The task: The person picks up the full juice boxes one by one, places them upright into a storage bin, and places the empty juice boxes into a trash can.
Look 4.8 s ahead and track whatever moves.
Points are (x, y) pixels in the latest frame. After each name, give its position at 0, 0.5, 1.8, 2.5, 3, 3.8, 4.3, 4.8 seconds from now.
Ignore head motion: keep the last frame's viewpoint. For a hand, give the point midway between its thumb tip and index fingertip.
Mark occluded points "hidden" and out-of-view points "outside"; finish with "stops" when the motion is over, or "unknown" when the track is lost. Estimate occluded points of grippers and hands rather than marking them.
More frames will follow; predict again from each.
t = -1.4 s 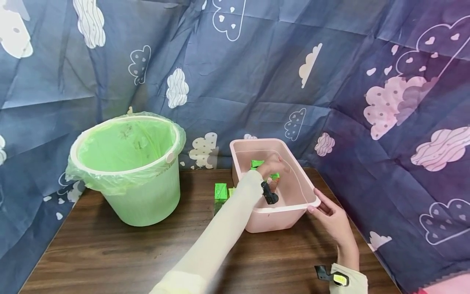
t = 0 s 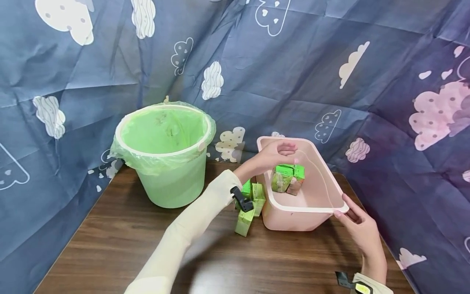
left hand: (304, 152) (260, 170) (131, 130) (133, 128) stops
right hand: (347, 205) (346, 204) (344, 204) (345, 204) (354, 209) (287, 227) (260, 217) (255, 205)

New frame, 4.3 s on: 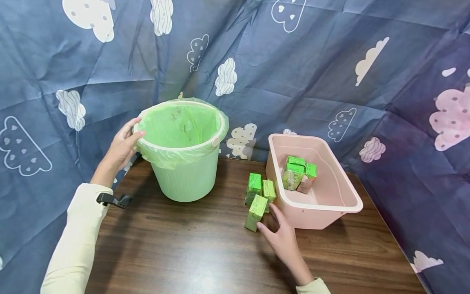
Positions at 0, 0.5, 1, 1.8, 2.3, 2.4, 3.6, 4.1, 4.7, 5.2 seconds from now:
pale yellow-green juice box: (256, 213) (255, 211) (250, 211) (218, 176) (204, 122) (203, 118) hidden hidden hidden hidden
right hand: (271, 214) (266, 202) (260, 202) (232, 164) (218, 108) (216, 104) (226, 108) (250, 147) (260, 199) (273, 207)

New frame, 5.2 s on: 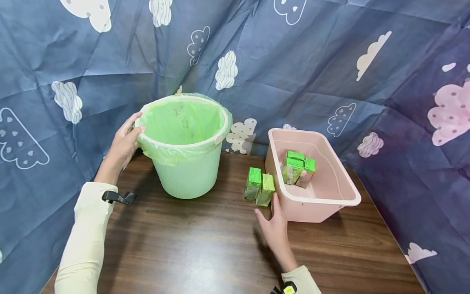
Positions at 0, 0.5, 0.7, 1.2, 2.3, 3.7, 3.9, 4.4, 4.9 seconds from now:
green juice box with bright green top: (253, 184) (252, 181) (252, 180) (252, 178) (245, 169) (200, 105) (193, 111) hidden hidden
right hand: (273, 201) (270, 185) (267, 183) (262, 177) (263, 167) (217, 91) (208, 92) (221, 96) (245, 104)

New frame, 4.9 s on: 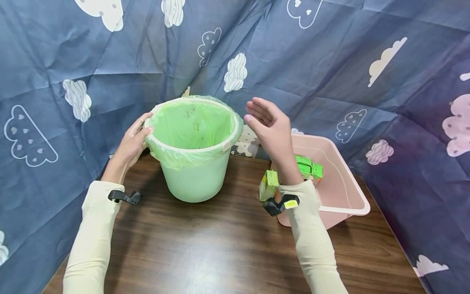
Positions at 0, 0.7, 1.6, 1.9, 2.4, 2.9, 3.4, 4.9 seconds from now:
yellow-green juice box with yellow and white front: (268, 185) (268, 185) (268, 185) (268, 180) (268, 175) (267, 177) (266, 184) (246, 109)
right hand: (256, 108) (274, 183) (276, 195) (274, 184) (273, 173) (273, 175) (273, 180) (254, 99)

